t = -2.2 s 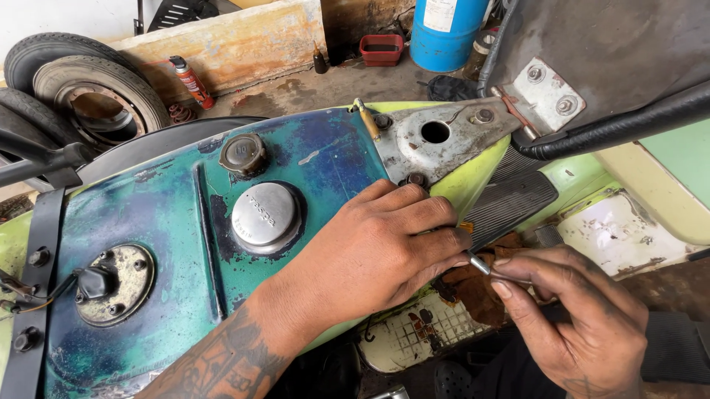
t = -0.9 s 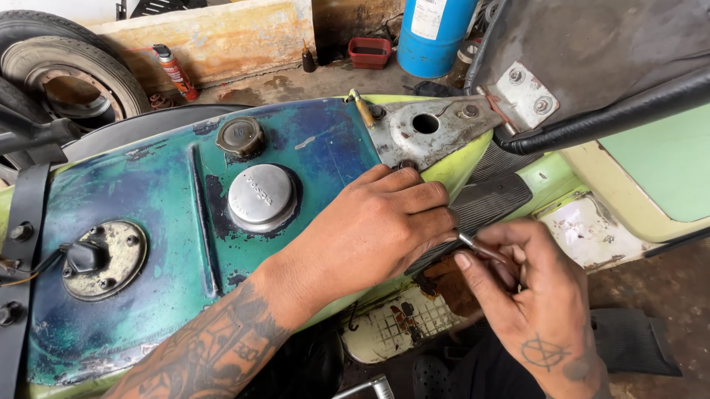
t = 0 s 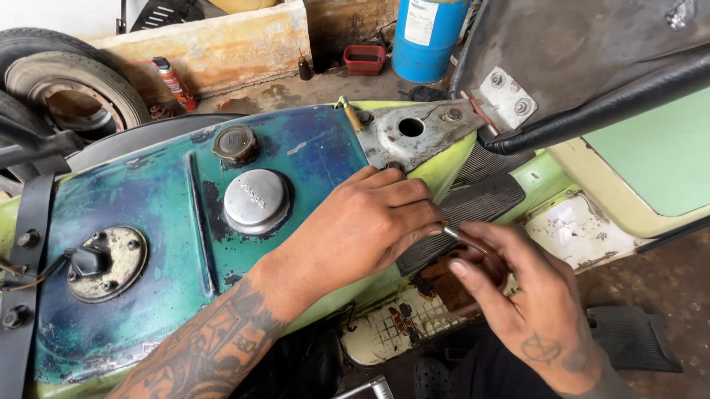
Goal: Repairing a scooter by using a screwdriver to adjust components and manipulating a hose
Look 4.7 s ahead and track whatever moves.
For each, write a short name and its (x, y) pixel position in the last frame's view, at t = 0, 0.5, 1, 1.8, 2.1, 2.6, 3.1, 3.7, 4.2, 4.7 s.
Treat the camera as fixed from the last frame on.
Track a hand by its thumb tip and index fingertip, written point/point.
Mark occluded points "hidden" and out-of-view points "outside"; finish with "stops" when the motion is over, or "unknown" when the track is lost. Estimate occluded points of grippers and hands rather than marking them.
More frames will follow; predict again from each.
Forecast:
brown hose with metal tip: (494, 258) (464, 233) (485, 298) (485, 310) (499, 311) (469, 237) (459, 229) (487, 305) (464, 235) (460, 232)
left hand: (433, 232)/(431, 217) (432, 235)/(439, 222) (446, 230)/(444, 213) (446, 225)/(445, 224) (447, 234)/(445, 218) (433, 231)/(439, 220) (435, 229)/(439, 219) (434, 228)/(440, 218) (437, 235)/(439, 223) (429, 234)/(429, 226)
right hand: (457, 270)/(466, 231) (468, 240)/(472, 218) (460, 266)/(456, 235) (471, 229)/(476, 214) (469, 275)/(456, 229) (481, 238)/(478, 216) (470, 231)/(469, 211) (465, 226)/(453, 240) (479, 239)/(481, 218) (488, 232)/(480, 215)

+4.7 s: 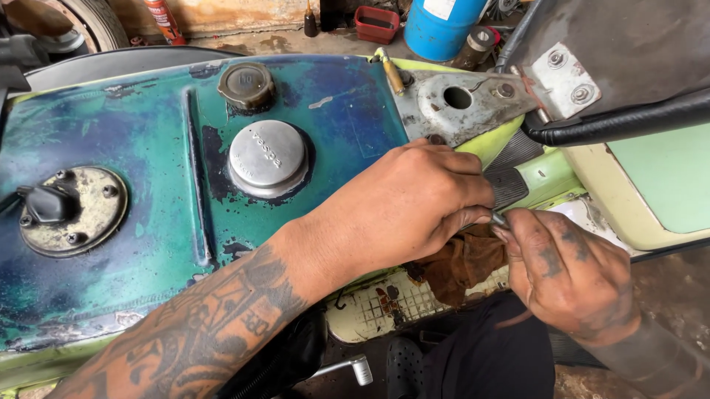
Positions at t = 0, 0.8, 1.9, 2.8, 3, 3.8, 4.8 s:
brown hose with metal tip: (501, 222) (528, 305) (546, 334) (541, 308) (528, 276) (576, 284) (555, 219)
left hand: (475, 219)/(476, 211) (481, 221)/(498, 210) (487, 219)/(497, 208) (573, 319)/(559, 272) (524, 272)/(507, 222) (545, 249)/(553, 228) (481, 192)/(467, 172)
right hand: (522, 226)/(521, 206) (505, 249)/(513, 220) (511, 236)/(515, 233) (515, 388)/(495, 370) (541, 377)/(514, 339) (554, 296)/(545, 249) (539, 228)/(543, 202)

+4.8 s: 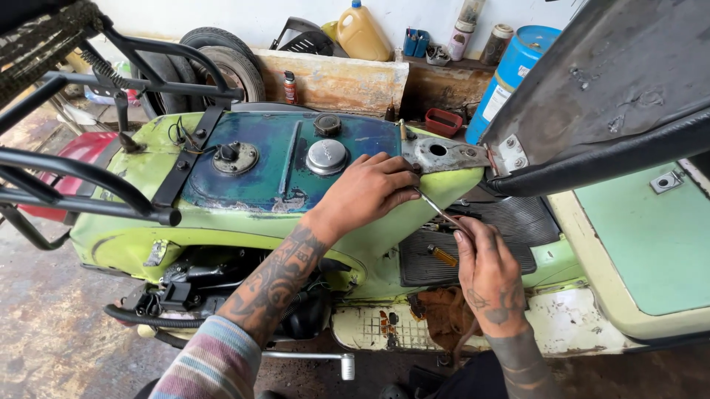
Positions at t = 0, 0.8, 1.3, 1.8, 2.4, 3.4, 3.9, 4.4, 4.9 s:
brown hose with metal tip: (464, 231) (453, 216) (463, 293) (447, 229) (457, 230) (455, 251) (470, 278) (482, 272) (478, 270)
yellow-handled tool: (443, 256) (443, 256) (443, 256) (443, 256) (443, 256) (443, 256) (463, 241) (464, 241) hidden
left hand: (416, 196)/(413, 185) (426, 195)/(422, 182) (428, 195)/(420, 190) (426, 213)/(423, 189) (439, 226)/(440, 211) (424, 206)/(427, 194) (440, 209)/(435, 201) (436, 213)/(448, 197) (442, 217)/(451, 191)
right hand: (457, 238)/(462, 220) (462, 225)/(463, 206) (455, 227)/(449, 229) (446, 239)/(451, 220) (469, 238)/(472, 227) (442, 272)/(447, 250) (460, 258)/(456, 247) (474, 241)/(452, 247) (464, 241)/(452, 241)

